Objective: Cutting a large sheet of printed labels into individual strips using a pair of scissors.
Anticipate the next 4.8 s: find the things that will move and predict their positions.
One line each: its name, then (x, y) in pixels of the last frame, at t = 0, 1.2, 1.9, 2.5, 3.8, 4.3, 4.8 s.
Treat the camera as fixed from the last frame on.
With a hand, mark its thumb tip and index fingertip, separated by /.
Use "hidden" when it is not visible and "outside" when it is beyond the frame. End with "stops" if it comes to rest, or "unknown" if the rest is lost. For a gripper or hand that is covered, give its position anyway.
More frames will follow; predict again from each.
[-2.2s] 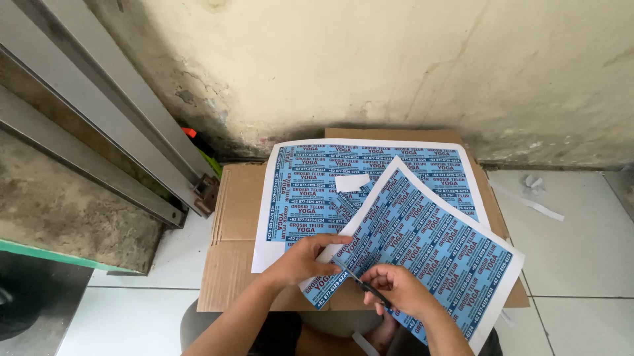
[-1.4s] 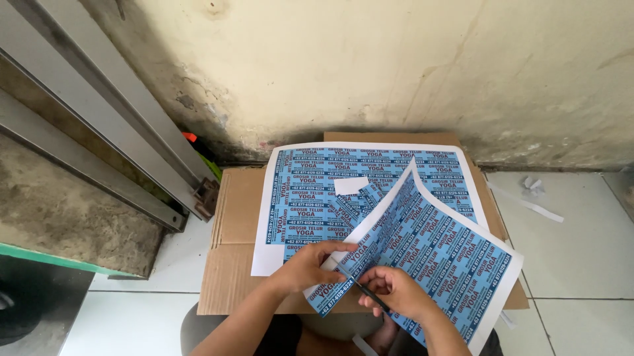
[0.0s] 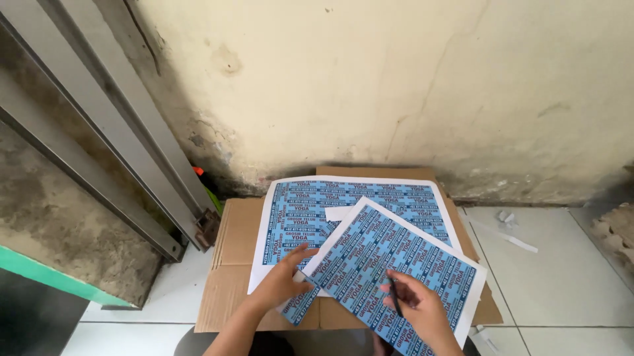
black-handled scissors: (393, 294) (355, 297) (368, 279) (374, 276) (348, 306) stops
single blue label: (298, 305) (327, 327) (334, 275) (339, 294) (323, 248) stops
left hand: (306, 290)/(316, 252) (324, 323)/(318, 305) (338, 295)/(337, 276) (343, 311)/(351, 275) (336, 273)/(324, 242) stops
right hand: (390, 300)/(390, 270) (345, 308)/(342, 279) (351, 287)/(359, 261) (354, 281)/(368, 256) (332, 316)/(346, 297) stops

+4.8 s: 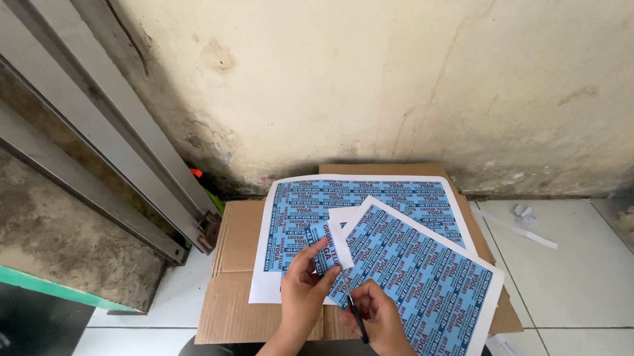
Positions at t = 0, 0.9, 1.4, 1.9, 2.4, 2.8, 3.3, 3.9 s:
left hand: (339, 273)/(328, 242) (337, 274)/(327, 243) (321, 268)/(313, 244) (322, 271)/(314, 246) (317, 269)/(307, 245) stops
right hand: (337, 316)/(351, 299) (338, 312)/(350, 300) (339, 312)/(352, 299) (339, 311)/(351, 299) (345, 310)/(347, 288) stops

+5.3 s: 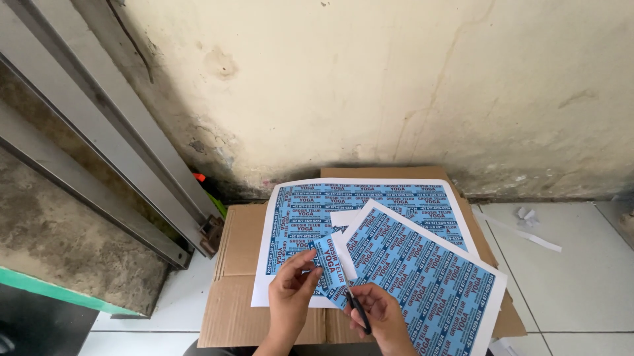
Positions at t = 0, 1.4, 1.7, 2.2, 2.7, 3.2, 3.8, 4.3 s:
single blue label: (328, 263) (329, 266) (333, 270) (333, 270) (336, 272) (338, 276) (338, 280) (328, 276)
white paper margin strip: hidden hidden hidden hidden hidden hidden (355, 264) (342, 266)
left hand: (321, 275)/(316, 255) (320, 274)/(316, 253) (324, 278)/(321, 257) (324, 277)/(321, 257) (327, 279)/(323, 259) (329, 283)/(327, 264) (329, 286)/(328, 268) (318, 283)/(311, 264)
right hand: (350, 310)/(352, 294) (347, 309)/(350, 292) (349, 309)/(353, 292) (348, 308)/(352, 292) (350, 306)/(354, 290) (353, 305)/(355, 287) (350, 305)/(355, 289) (359, 295)/(354, 276)

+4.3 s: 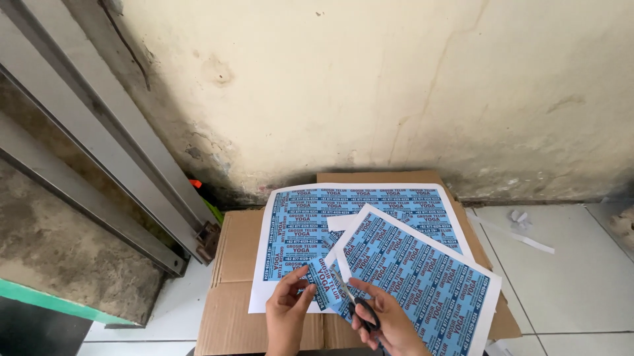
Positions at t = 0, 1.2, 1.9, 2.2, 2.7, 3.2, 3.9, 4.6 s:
black-handled scissors: (357, 302) (436, 258) (431, 272) (422, 271) (422, 276) (420, 287) (433, 284) (450, 283)
smaller sheet of blue labels: (414, 279) (392, 279) (387, 286) (382, 289) (353, 270) (329, 247) (332, 236) (350, 235)
single blue label: (325, 284) (394, 208) (394, 208) hidden hidden hidden hidden hidden
left hand: (316, 290)/(308, 272) (334, 325)/(336, 317) (335, 351)/(335, 322) (332, 349)/(327, 310) (307, 324)/(302, 295) (291, 299)/(273, 263) (286, 272)/(280, 250) (316, 298)/(313, 259)
right hand: (356, 302)/(350, 283) (423, 283)/(448, 237) (421, 295)/(439, 251) (411, 297)/(422, 253) (399, 283)/(426, 247) (400, 286)/(434, 256) (416, 286)/(426, 266) (429, 287)/(441, 268)

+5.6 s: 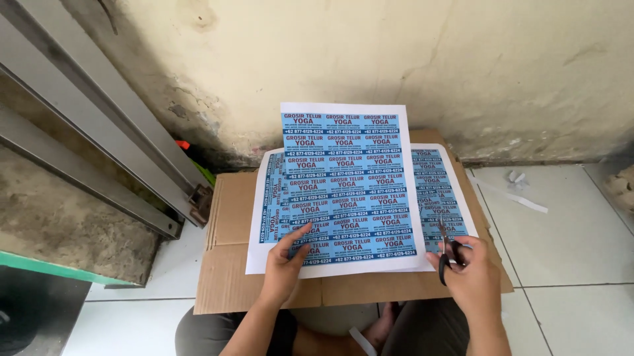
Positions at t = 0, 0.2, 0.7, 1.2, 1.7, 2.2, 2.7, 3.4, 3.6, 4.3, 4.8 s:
black-handled scissors: (447, 252) (420, 276) (345, 301) (346, 296) (347, 295) (347, 294) (347, 294) (349, 302) stops
smaller sheet of blue labels: (347, 190) (343, 182) (338, 162) (342, 160) (342, 157) (340, 158) (342, 156) (339, 210) stops
left hand: (309, 249)/(311, 227) (306, 247)/(307, 225) (304, 235)/(299, 214) (306, 236)/(303, 214) (307, 237)/(303, 216) (308, 238)/(304, 217) (308, 238)/(303, 215) (319, 248)/(314, 215) stops
right hand: (428, 260)/(458, 243) (407, 279)/(417, 257) (334, 306)/(341, 294) (335, 302)/(344, 289) (336, 301)/(344, 287) (335, 302)/(344, 288) (335, 300)/(345, 288) (336, 310)/(347, 298) stops

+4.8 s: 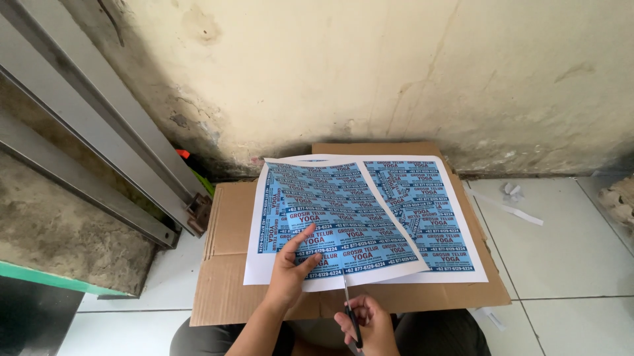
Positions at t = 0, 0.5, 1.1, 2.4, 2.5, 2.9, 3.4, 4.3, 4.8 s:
left hand: (321, 260)/(315, 227) (321, 263)/(315, 230) (316, 255)/(310, 218) (313, 251)/(304, 216) (313, 253)/(304, 216) (315, 255)/(306, 218) (318, 260)/(308, 221) (319, 263)/(311, 222) (322, 266)/(314, 227)

